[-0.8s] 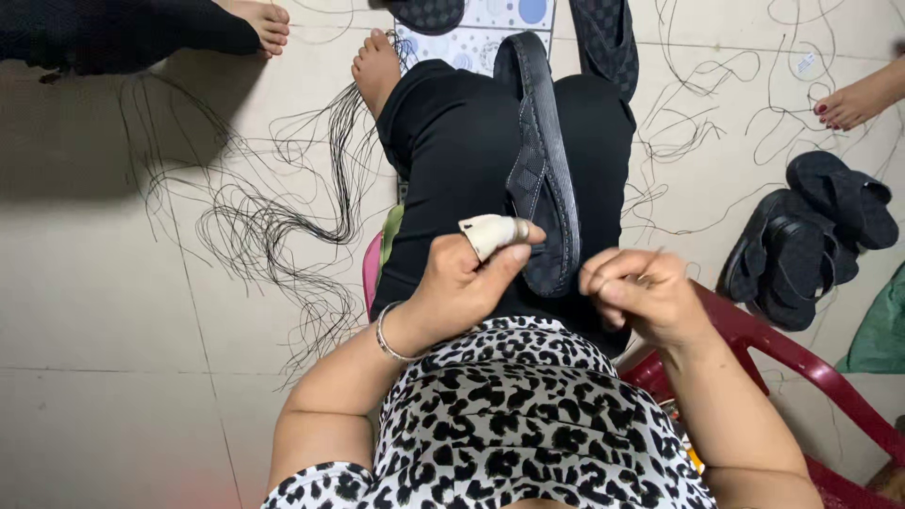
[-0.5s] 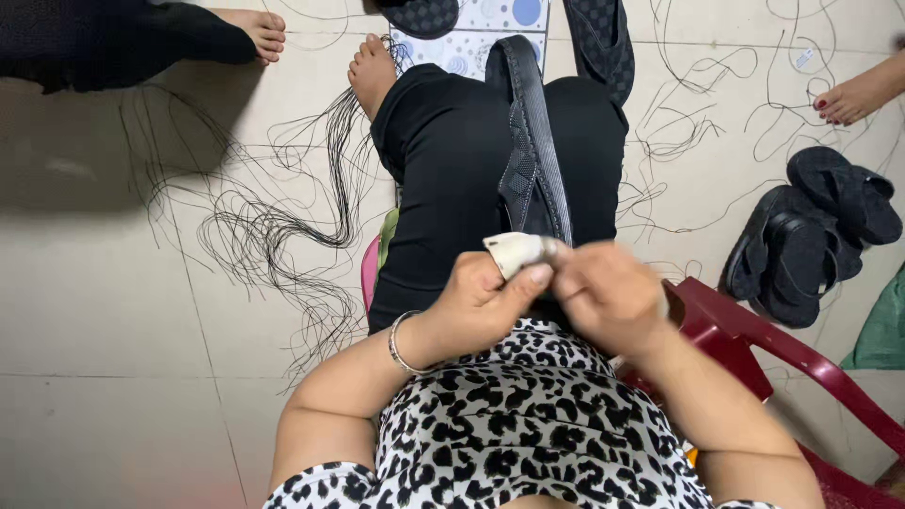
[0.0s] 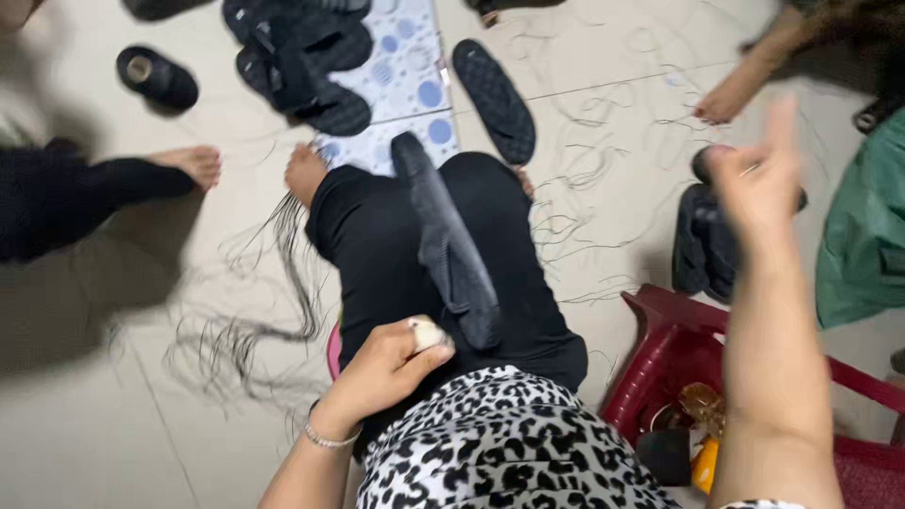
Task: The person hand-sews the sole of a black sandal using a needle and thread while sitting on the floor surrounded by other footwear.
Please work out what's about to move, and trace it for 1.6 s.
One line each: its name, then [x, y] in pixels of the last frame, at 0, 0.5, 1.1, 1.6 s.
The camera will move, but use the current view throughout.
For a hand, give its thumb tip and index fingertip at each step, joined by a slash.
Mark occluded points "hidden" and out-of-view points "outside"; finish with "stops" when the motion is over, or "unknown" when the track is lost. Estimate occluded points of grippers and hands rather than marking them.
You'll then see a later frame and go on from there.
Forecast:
metal sewing needle: hidden hidden [539, 286] [504, 303]
left hand: [450, 347]/[422, 366] [383, 323]/[420, 294] [401, 293]/[410, 279] [274, 307]/[264, 310]
right hand: [727, 153]/[784, 102] [504, 323]/[492, 284] [502, 280]/[507, 313] [543, 320]/[506, 294]

